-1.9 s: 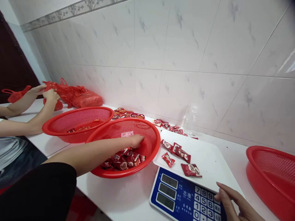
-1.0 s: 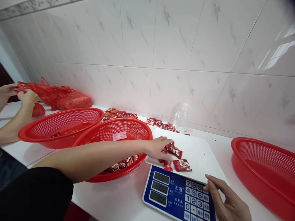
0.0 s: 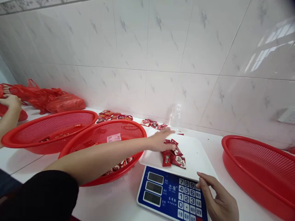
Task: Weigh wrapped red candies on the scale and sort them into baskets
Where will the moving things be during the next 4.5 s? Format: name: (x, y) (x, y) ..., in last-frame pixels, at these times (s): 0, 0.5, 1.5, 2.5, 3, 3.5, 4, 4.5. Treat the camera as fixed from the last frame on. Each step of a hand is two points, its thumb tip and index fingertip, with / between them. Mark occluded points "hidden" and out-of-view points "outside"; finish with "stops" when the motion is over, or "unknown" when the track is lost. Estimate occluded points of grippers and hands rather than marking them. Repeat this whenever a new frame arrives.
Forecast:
bunch of red wrapped candies: (173, 155) (173, 155) (173, 155) (179, 150) (180, 148) (179, 137) (189, 136) (280, 165)
small red wrapped candy: hidden (126, 153) (133, 137) hidden hidden hidden hidden hidden
left hand: (175, 148)/(175, 132) (127, 159)/(126, 156) (135, 143)/(135, 140) (188, 165)/(183, 148) (179, 150)/(178, 148) (180, 143)/(179, 141) (193, 144)/(192, 142) (273, 171)/(267, 168)

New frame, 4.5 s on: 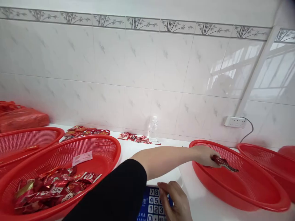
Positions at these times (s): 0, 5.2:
bunch of red wrapped candies: (222, 162) (212, 175)
left hand: (219, 169)/(215, 167) (142, 183)/(146, 156)

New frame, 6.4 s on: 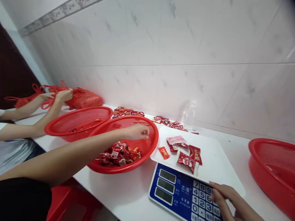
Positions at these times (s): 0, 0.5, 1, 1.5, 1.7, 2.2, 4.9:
red and white candy packet: (186, 161) (186, 161) (186, 161) (186, 161) (186, 161) (192, 162) hidden
red and gold candy packet: (195, 154) (195, 154) (195, 154) (195, 154) (195, 154) (197, 153) (203, 158)
pink candy packet: (177, 141) (177, 141) (177, 141) (177, 141) (177, 141) (180, 138) (195, 142)
dark red candy packet: (174, 147) (174, 147) (174, 147) hidden hidden hidden (192, 145)
small orange-red candy: (164, 153) (164, 153) (164, 153) (171, 152) (168, 152) hidden (169, 151)
small orange-red candy: hidden (138, 148) (163, 141) (171, 147) (174, 148) hidden hidden
left hand: (147, 139)/(147, 139) (135, 153)/(139, 148) (162, 144)/(165, 136) (169, 155)/(176, 149) (178, 149)/(179, 143) (204, 169)/(199, 147) (191, 151)/(194, 143)

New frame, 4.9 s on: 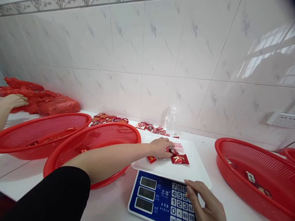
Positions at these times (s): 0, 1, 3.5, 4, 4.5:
red and white candy packet: hidden (157, 162) (94, 115) (66, 132) hidden
left hand: (172, 157)/(174, 148) (156, 171)/(165, 149) (97, 119)/(98, 116) (72, 128)/(69, 131) (140, 128)/(141, 123)

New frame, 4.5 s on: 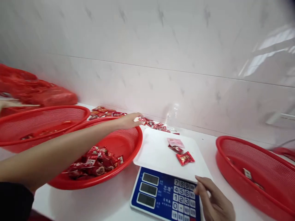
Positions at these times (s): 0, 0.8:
red and gold candy packet: (185, 158) (187, 150)
left hand: (143, 123)/(143, 118) (189, 158)/(188, 148)

